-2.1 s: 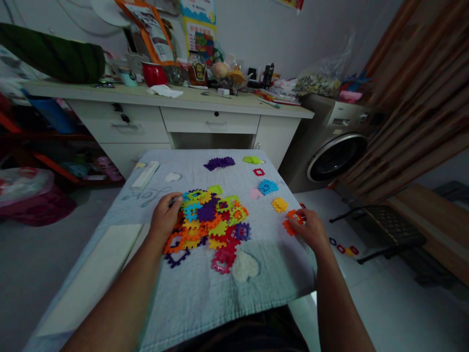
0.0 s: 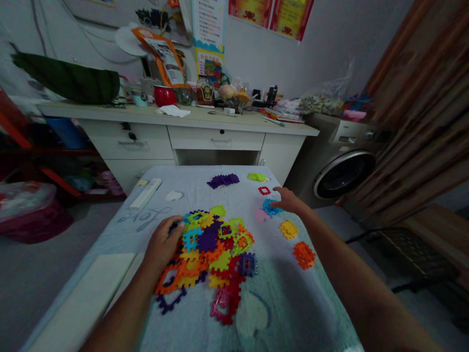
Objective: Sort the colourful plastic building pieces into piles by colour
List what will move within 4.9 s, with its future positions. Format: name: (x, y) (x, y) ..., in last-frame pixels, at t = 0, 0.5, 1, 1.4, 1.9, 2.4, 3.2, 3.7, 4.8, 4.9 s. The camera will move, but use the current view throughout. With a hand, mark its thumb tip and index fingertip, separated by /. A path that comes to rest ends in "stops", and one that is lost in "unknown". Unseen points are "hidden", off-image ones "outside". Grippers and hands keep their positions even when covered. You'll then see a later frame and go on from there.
lime green square frame piece: (244, 242) (244, 242) (244, 242) (244, 242) (244, 242) (244, 242) (244, 242) (244, 242) (261, 180) (259, 178)
right hand: (271, 205)/(273, 190) (257, 186)/(257, 187) (259, 183)/(259, 183) (262, 194)/(263, 188) (265, 200)/(268, 187) (262, 194)/(262, 191) (268, 212)/(271, 197) (247, 225)/(244, 215) (265, 183)/(266, 182) (264, 181)/(265, 180)

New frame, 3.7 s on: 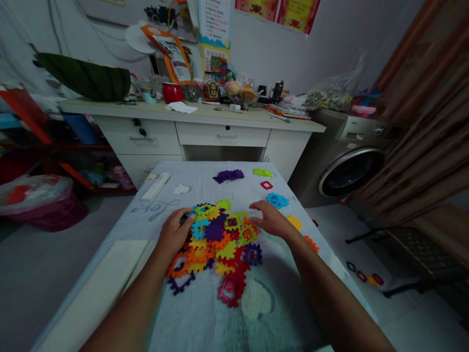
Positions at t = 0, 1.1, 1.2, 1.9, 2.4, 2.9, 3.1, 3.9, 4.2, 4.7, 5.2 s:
lime green square frame piece: (248, 234) (266, 176) (264, 174) (260, 171) (266, 173) stops
orange triangle piece: hidden (244, 203) (244, 203) (244, 203) (244, 202) (272, 197) (288, 211) (299, 243) (301, 249) stops
right hand: (252, 218)/(249, 208) (269, 178)/(271, 177) (269, 177)/(269, 175) (267, 172)/(264, 169) (244, 208)/(243, 198) (277, 195)/(275, 192) (293, 207)/(293, 206) (307, 241)/(301, 238) (307, 248)/(301, 240) (300, 230)/(297, 222) (302, 241)/(299, 238)

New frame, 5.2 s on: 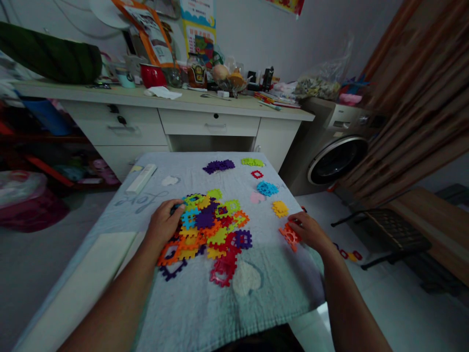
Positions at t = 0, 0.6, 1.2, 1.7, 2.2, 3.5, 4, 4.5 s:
orange square frame piece: (240, 219) (240, 220) (246, 221) (266, 207) (273, 208) (282, 217) (283, 222) (285, 228)
right hand: (290, 224)/(288, 222) (251, 222)/(240, 217) (256, 219)/(251, 219) (274, 202)/(271, 205) (278, 200)/(276, 197) (279, 223)/(277, 210) (260, 229)/(257, 216) (252, 227)/(249, 223)

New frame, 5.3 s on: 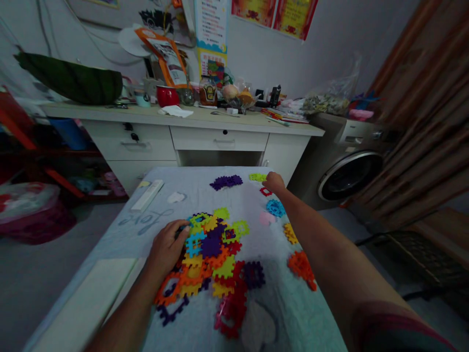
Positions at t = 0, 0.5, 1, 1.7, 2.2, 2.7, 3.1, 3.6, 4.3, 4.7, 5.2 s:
lime green square frame piece: (240, 228) (240, 228) (240, 228) (241, 229) (262, 179) (260, 177) (259, 176) (261, 178) (261, 178) hidden hidden
lime green square frame piece: (230, 235) (230, 235) (230, 235) (230, 235) (230, 235) (230, 235) (230, 235) (230, 235) (249, 197) (267, 178) hidden
right hand: (266, 184)/(267, 180) (252, 174)/(254, 174) (253, 175)/(253, 176) (247, 233)/(244, 223) (266, 180)/(267, 178) unknown

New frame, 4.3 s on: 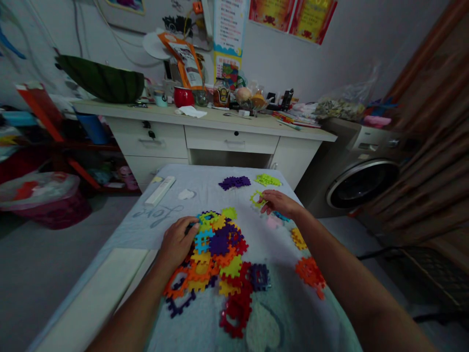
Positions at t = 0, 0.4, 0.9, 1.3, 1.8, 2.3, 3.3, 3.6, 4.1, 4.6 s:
lime green square frame piece: (258, 199) (275, 181) hidden hidden hidden hidden hidden hidden hidden hidden
lime green solid piece: (229, 214) (229, 214) (229, 214) (229, 214) (229, 214) (243, 206) (268, 180) stops
lime green open frame piece: (207, 218) (207, 218) (207, 218) (207, 218) (207, 218) (207, 218) (207, 218) (207, 218) (207, 218) (213, 209)
right hand: (262, 197)/(261, 202) (280, 175)/(280, 177) unknown

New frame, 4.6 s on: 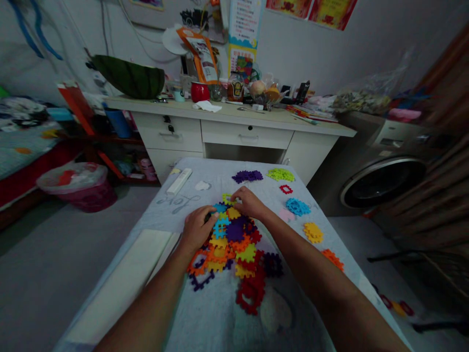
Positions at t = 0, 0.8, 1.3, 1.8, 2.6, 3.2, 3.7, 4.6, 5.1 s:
lime green open frame piece: (229, 199) hidden hidden (281, 174) stops
yellow plastic building piece: (233, 213) (233, 213) (233, 213) (233, 213) (235, 211) (270, 210) (309, 232) stops

